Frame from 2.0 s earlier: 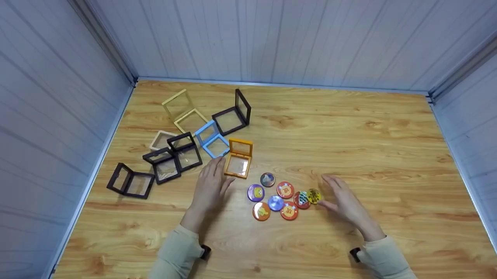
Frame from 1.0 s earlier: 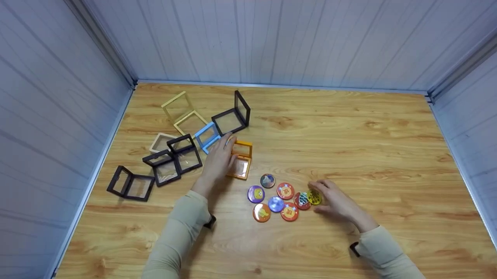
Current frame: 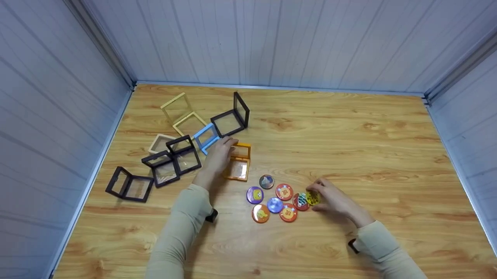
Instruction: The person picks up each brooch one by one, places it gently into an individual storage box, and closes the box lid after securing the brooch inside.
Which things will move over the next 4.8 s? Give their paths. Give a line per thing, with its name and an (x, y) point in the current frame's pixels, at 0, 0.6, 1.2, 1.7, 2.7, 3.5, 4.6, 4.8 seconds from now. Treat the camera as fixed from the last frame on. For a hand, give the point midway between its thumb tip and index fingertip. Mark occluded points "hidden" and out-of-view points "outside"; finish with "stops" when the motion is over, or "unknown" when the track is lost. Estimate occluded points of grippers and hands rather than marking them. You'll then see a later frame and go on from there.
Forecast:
orange hinged display box: (238, 163) (238, 164) (240, 166) (244, 165) stops
yellow patterned round brooch: (312, 198) (313, 197) (312, 196) (311, 192) (298, 184) (279, 178) (257, 172) (255, 170)
right hand: (306, 198) (307, 197) (305, 196) (304, 192) (290, 183) (272, 177) (250, 171) (248, 169)

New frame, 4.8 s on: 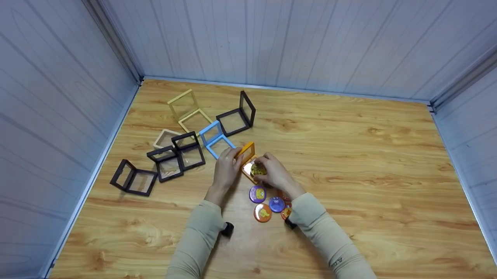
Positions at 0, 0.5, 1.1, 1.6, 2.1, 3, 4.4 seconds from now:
left hand: (240, 150) (240, 151) (240, 150) (240, 150) (240, 151) (241, 151) (255, 165)
right hand: (251, 168) (249, 167) (249, 167) (253, 166) (261, 167) stops

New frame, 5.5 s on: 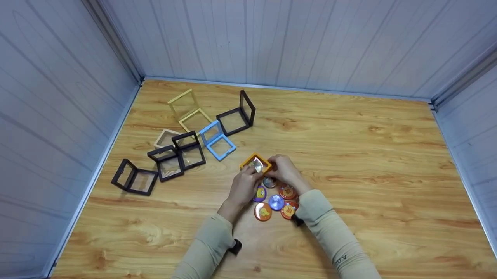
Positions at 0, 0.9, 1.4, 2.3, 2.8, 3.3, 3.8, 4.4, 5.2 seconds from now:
orange hinged display box: (256, 166) (256, 166) (257, 168) (260, 164) (269, 161) (282, 158) (293, 156) (306, 154) (325, 151)
yellow patterned round brooch: (256, 167) (256, 167) (257, 168) (261, 163) (270, 160) (283, 158) (294, 155) (307, 154) (325, 151)
light blue hinged display box: (217, 140) (217, 140) (217, 140) (220, 141) (220, 141) (221, 142) (223, 143) (231, 148) (243, 157)
left hand: (261, 174) (258, 174) (247, 161) (208, 127) (204, 127) (207, 128) (211, 129) (219, 134) (233, 143)
right hand: (262, 168) (264, 166) (262, 171) (265, 169) (274, 165) (286, 163) (298, 162) (310, 161) (328, 158)

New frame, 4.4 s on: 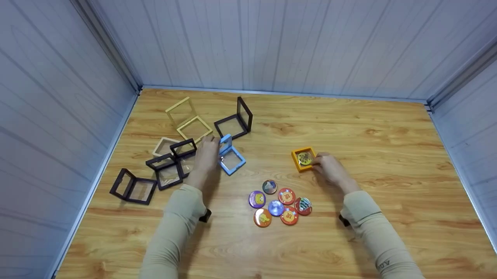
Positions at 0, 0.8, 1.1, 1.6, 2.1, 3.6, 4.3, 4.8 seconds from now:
orange hinged display box: (304, 159) (323, 155) (330, 154) (341, 152) (355, 150) (363, 151) stops
yellow patterned round brooch: (305, 158) (323, 155) (330, 154) (341, 151) (355, 150) hidden (362, 150) (362, 150)
light blue hinged display box: (229, 155) (241, 164) (244, 167) (248, 171) stops
left hand: (217, 141) (231, 149) (234, 151) (239, 155) stops
right hand: (309, 165) (326, 162) (333, 160) (344, 158) (357, 157) (343, 151) (311, 172) (296, 186)

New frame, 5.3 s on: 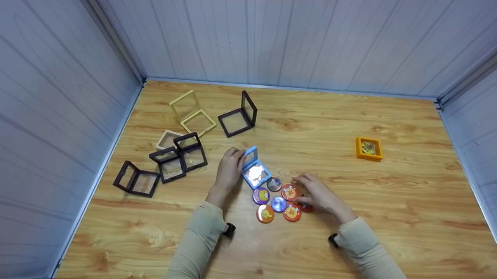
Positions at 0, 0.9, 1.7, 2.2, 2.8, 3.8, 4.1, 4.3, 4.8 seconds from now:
red round cartoon brooch: (290, 192) (289, 192) (290, 191) (285, 187) (272, 179) (257, 174) stops
right hand: (290, 188) (285, 191) (285, 190) (281, 186) (267, 178) (252, 172) stops

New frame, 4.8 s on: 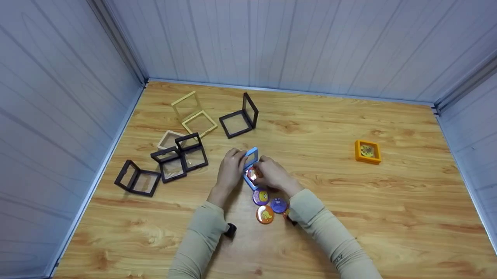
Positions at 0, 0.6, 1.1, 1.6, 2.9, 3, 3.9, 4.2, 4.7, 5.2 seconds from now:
left hand: (244, 153) (244, 153) (244, 153) (246, 155) (259, 174) (259, 175) (260, 182) (260, 182) (259, 177) (251, 172)
right hand: (252, 173) (259, 172) (264, 175) (264, 176) (265, 177) (265, 177) (265, 176) (265, 176) (265, 172) (261, 178)

